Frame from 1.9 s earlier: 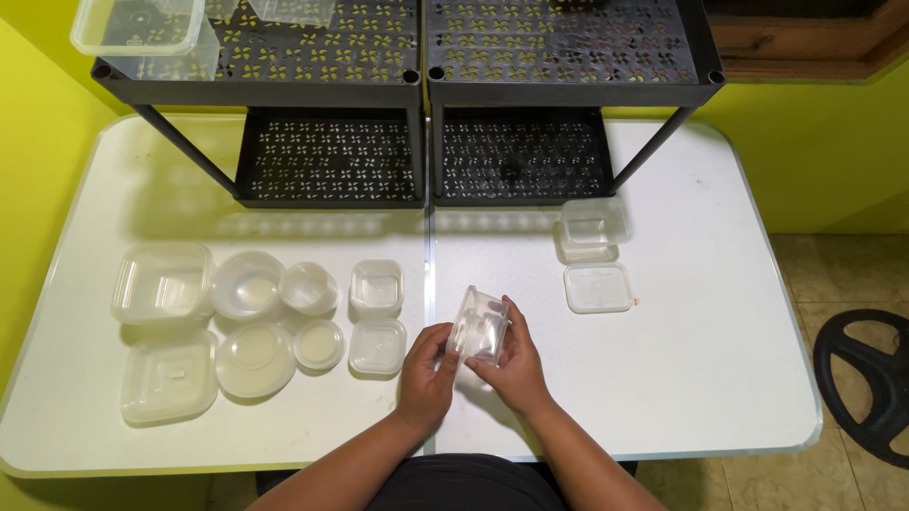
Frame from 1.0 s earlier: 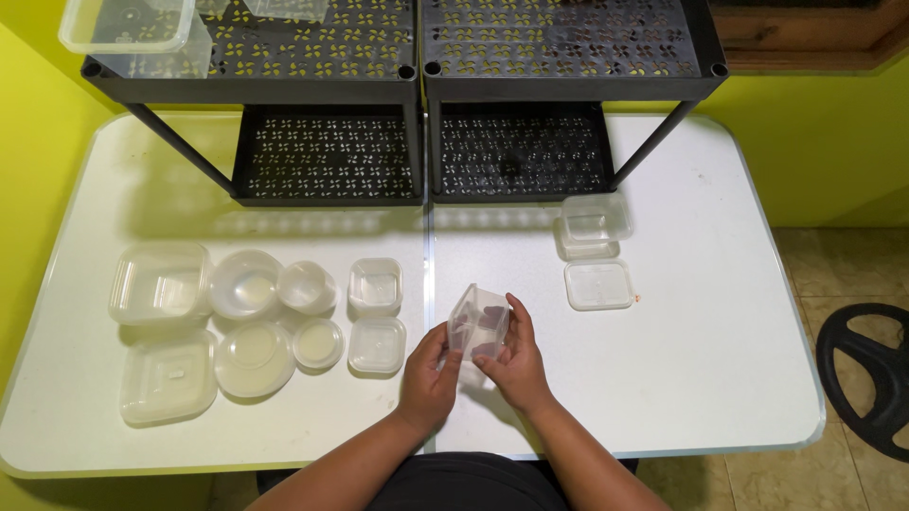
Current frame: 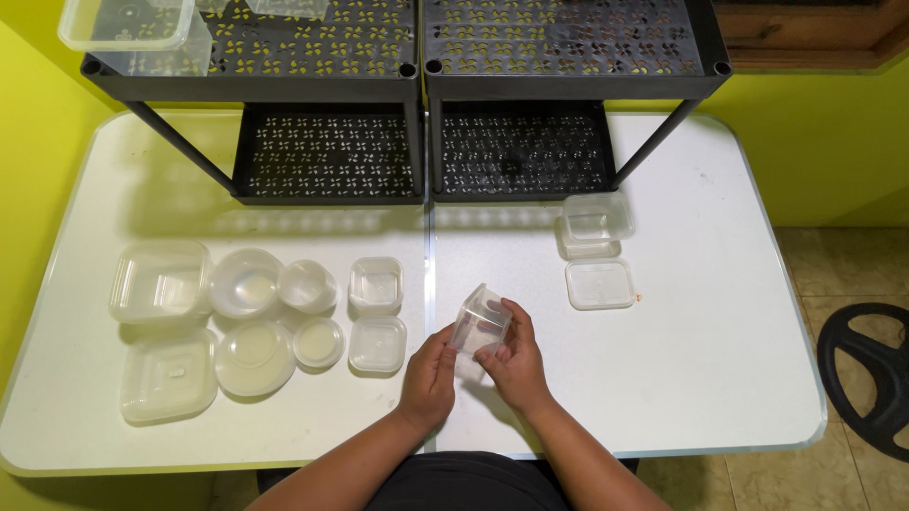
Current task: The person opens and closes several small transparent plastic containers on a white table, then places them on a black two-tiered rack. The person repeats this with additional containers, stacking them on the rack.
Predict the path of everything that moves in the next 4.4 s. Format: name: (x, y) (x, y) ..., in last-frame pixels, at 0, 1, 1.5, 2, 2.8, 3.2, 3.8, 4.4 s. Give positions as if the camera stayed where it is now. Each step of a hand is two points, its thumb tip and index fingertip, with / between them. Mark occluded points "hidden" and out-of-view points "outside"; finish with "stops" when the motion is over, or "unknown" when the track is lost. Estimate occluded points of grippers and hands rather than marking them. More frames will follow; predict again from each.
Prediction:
small clear rectangular plastic container: (483, 322) (476, 329) (474, 333) (479, 332) (487, 339) stops
clear rectangular plastic lid: (467, 317) (461, 322) (459, 325) (465, 326) (467, 336) stops
left hand: (453, 348)/(462, 325) (453, 345)/(456, 329) (447, 346)/(457, 334) (456, 350)/(460, 335) (475, 368)/(465, 317) (470, 365)/(467, 317) (451, 361)/(458, 314) (473, 368)/(457, 318)
right hand: (476, 351)/(502, 300) (470, 365)/(489, 306) (469, 367)/(487, 306) (467, 370)/(490, 314) (490, 357)/(490, 314) (491, 356)/(490, 314) (464, 385)/(488, 305) (469, 369)/(484, 318)

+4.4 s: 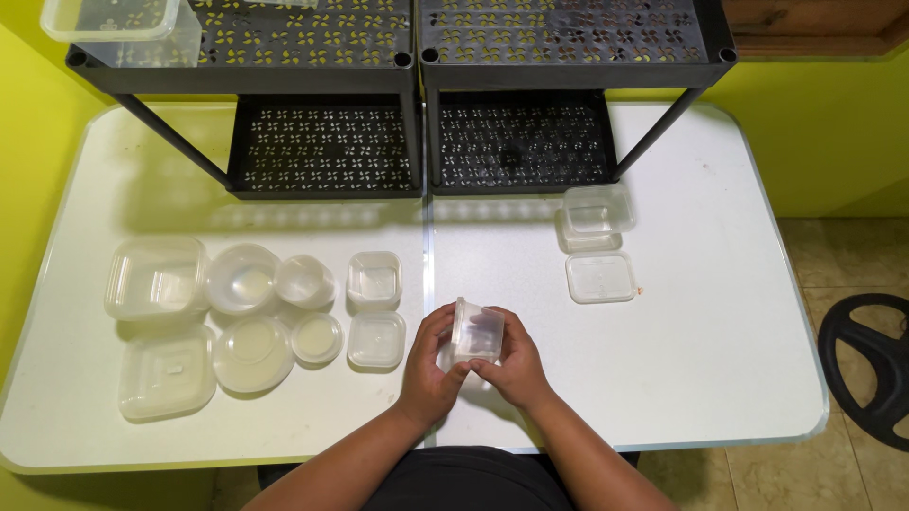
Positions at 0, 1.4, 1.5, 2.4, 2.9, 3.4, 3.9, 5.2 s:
left hand: (472, 363)/(456, 313) (458, 343)/(464, 318) (455, 342)/(464, 321) (457, 340)/(464, 324) (464, 345)/(465, 318) (462, 345)/(464, 317) (464, 346)/(464, 317) (458, 341)/(465, 328)

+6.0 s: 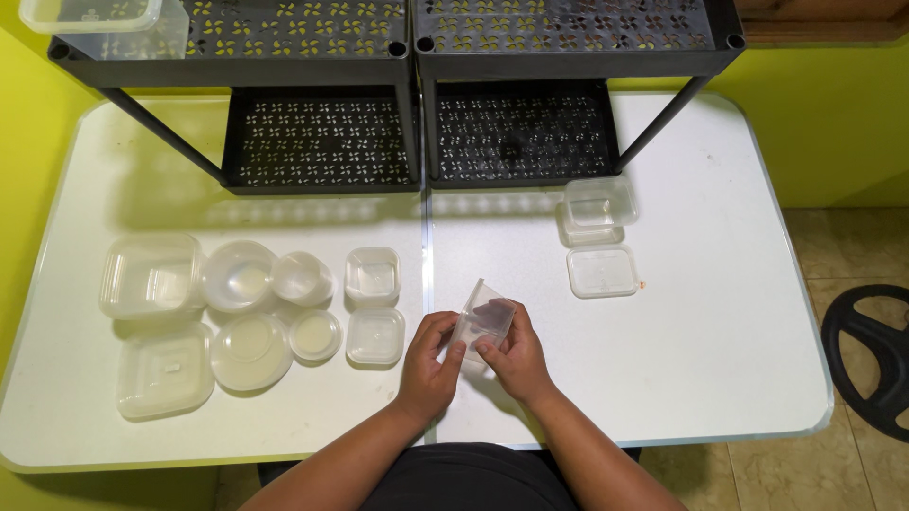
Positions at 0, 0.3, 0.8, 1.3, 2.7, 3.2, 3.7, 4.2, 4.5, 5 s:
right hand: (478, 344)/(490, 305) (478, 344)/(490, 305) (478, 344)/(490, 305) (478, 345)/(492, 304) (508, 320)/(518, 281) (522, 312)/(528, 278) (516, 315)/(523, 278) (514, 316)/(522, 279) (515, 315)/(521, 280) (496, 328)/(524, 279)

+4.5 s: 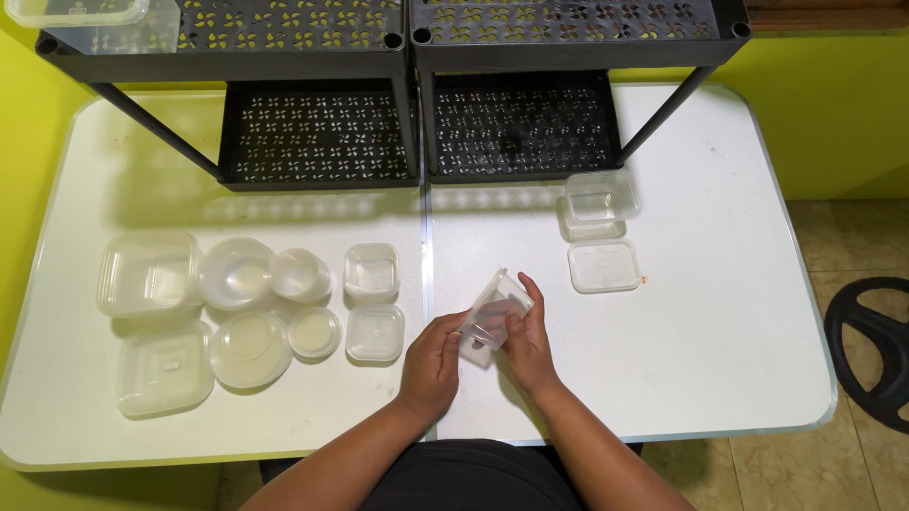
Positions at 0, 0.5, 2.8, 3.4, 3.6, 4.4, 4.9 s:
small clear rectangular plastic container: (498, 309) (501, 310) (489, 324) (496, 315) (488, 317) (486, 321) (493, 332)
clear rectangular plastic lid: (481, 304) (481, 303) (469, 321) (474, 313) (471, 314) (472, 318) (476, 327)
left hand: (458, 333)/(470, 315) (461, 339)/(468, 317) outside (501, 346)/(474, 279) (490, 337)/(472, 277) (479, 330)/(467, 278) (485, 338)/(481, 288)
right hand: (515, 311)/(520, 275) (495, 324)/(523, 275) (484, 332)/(513, 279) (503, 338)/(501, 290) (494, 336)/(497, 291) (493, 340)/(498, 292) (484, 353)/(500, 300)

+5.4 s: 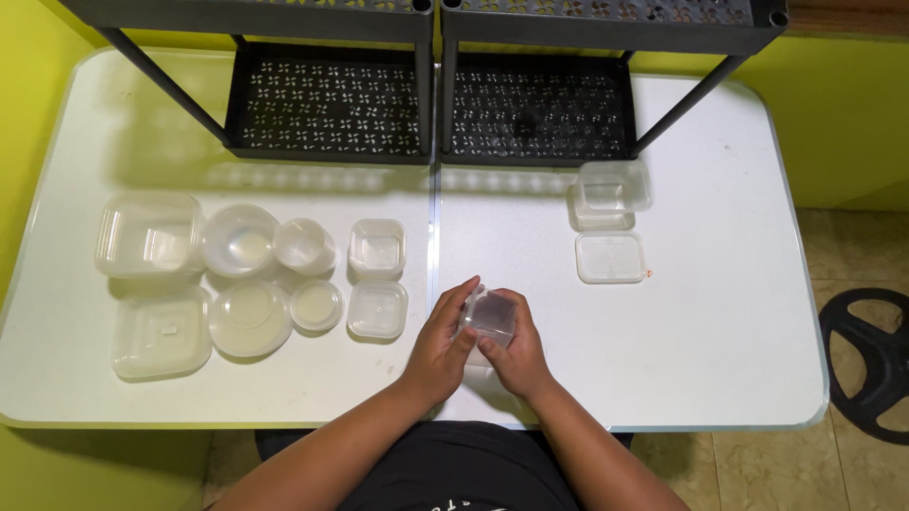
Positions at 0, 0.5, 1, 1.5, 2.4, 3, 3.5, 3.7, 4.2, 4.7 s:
small clear rectangular plastic container: (490, 317) (484, 325) (485, 329) (475, 355) (469, 385) (480, 363) (471, 374) stops
clear rectangular plastic lid: (472, 311) (467, 319) (467, 324) (454, 344) (446, 383) (463, 352) (451, 368) stops
left hand: (475, 329)/(476, 280) (465, 343)/(470, 289) (461, 341)/(470, 296) (440, 359)/(453, 336) (434, 367)/(446, 347) (449, 376)/(451, 352) (462, 397)/(461, 338) (460, 399)/(463, 341) (449, 392)/(459, 340) (462, 396)/(467, 342)
right hand: (478, 340)/(491, 296) (474, 349)/(484, 303) (476, 355)/(484, 309) (458, 382)/(482, 325) (461, 418)/(464, 370) (461, 398)/(494, 337) (468, 412)/(479, 350) (471, 413)/(477, 354) (471, 415)/(477, 354) (467, 419)/(475, 360)

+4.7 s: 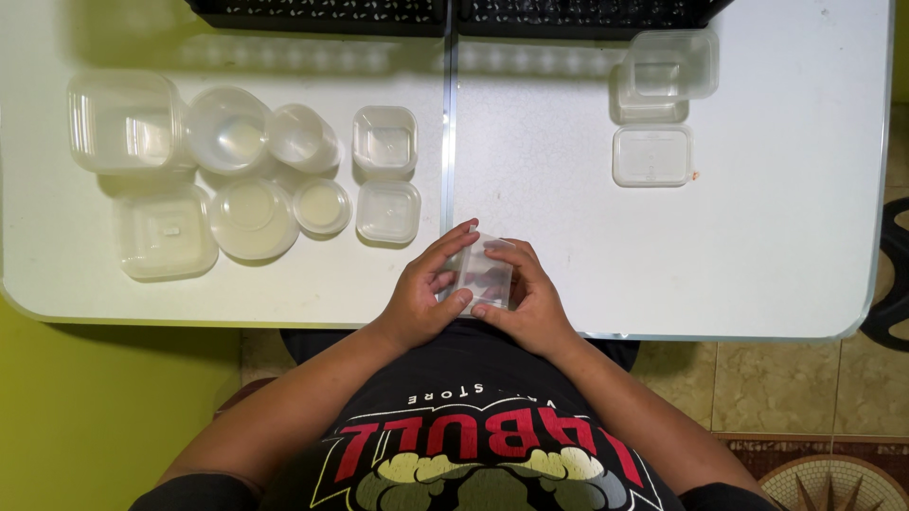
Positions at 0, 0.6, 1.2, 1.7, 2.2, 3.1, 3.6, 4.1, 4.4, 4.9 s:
small clear rectangular plastic container: (486, 271) (486, 275) (494, 272) (499, 275) (498, 279) (497, 268) (499, 266) (516, 267) (522, 261) (488, 248)
clear rectangular plastic lid: (462, 268) (461, 270) (461, 272) (460, 274) (457, 278) (449, 272) (453, 259) (452, 245) (431, 234) (424, 221)
left hand: (470, 293)/(477, 235) (462, 292)/(476, 232) (484, 318)/(477, 230) (474, 306)/(476, 230) (469, 307)/(476, 230) (458, 285)/(476, 256) (436, 271)/(457, 232) (418, 246)/(430, 216) (389, 234)/(401, 206) (388, 236)/(395, 204)
right hand: (474, 314)/(485, 254) (474, 315)/(485, 260) (487, 303)/(499, 245) (497, 292)/(504, 245) (495, 294)/(499, 249) (490, 286)/(503, 244) (493, 287)/(507, 245) (537, 277)/(528, 232) (558, 269)/(543, 230) (485, 297)/(519, 228)

